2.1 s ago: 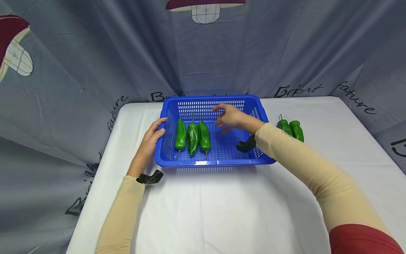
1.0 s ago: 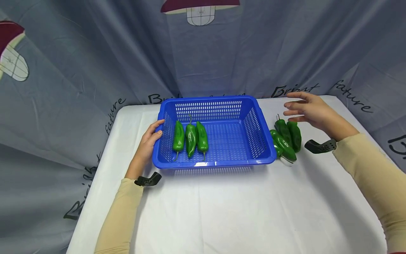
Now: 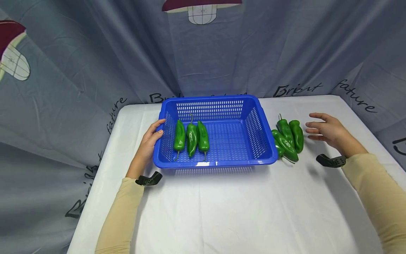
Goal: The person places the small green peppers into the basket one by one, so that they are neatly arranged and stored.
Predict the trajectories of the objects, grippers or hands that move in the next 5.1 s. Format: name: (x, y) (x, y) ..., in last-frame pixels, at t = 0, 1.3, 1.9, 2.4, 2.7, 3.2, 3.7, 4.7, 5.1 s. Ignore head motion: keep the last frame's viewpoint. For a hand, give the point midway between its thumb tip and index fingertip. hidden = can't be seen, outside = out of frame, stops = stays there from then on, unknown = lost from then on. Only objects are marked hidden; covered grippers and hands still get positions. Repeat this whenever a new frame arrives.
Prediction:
small green pepper: (298, 135) (298, 136) (300, 135) (303, 131) (303, 122) (290, 110) (264, 109) (223, 120) (217, 126)
right hand: (311, 118) (302, 124) (306, 123) (310, 120) (308, 111) (295, 100) (269, 98) (227, 110) (221, 117)

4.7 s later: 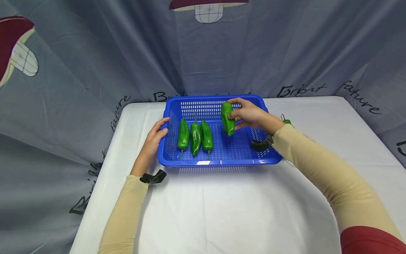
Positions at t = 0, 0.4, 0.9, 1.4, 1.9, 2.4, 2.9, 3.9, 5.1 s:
small green pepper: (228, 119) (222, 125) (218, 131) (217, 134) stops
right hand: (232, 110) (226, 116) (222, 123) (220, 126) (220, 126) (220, 127) (222, 125) (271, 95) (303, 112)

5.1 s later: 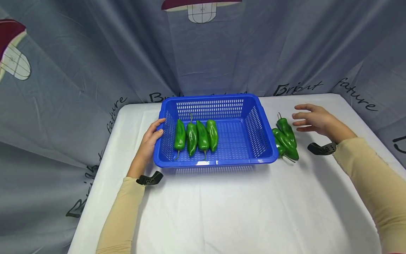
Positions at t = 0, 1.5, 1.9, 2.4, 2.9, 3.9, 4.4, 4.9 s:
small green pepper: (286, 131) (286, 130) (285, 130) (286, 130) (288, 129) (289, 119) (275, 113) (252, 117)
right hand: (299, 110) (294, 122) (292, 122) (290, 122) (290, 122) (292, 106) (276, 100) (252, 103)

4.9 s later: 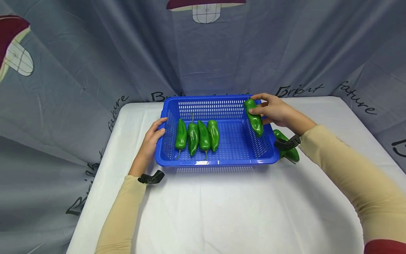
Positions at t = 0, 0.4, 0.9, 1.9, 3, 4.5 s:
small green pepper: (254, 118) (237, 122) (228, 127) (226, 136) (223, 138) (223, 138)
right hand: (254, 104) (237, 109) (228, 116) (225, 126) (233, 116) (290, 129)

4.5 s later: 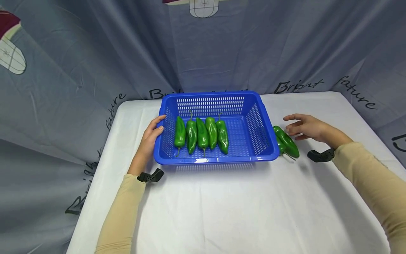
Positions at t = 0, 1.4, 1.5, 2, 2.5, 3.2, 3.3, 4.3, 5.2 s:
small green pepper: (287, 143) (287, 142) (286, 142) (285, 139) (284, 123) (258, 117) (253, 117) (236, 126) (234, 135)
right hand: (290, 126) (281, 131) (281, 131) (282, 126) (285, 109) (261, 101) (256, 102) (238, 112) (236, 122)

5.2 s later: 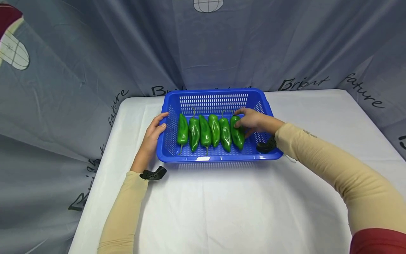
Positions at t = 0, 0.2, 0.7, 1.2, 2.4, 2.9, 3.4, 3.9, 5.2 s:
small green pepper: (285, 146) (285, 146) (285, 146) (285, 146) (285, 146) (285, 146) (285, 146) (284, 145) (269, 107)
right hand: (239, 120) (238, 119) (243, 109) (274, 90) (284, 119) (282, 124) (276, 129) (275, 130) (271, 94)

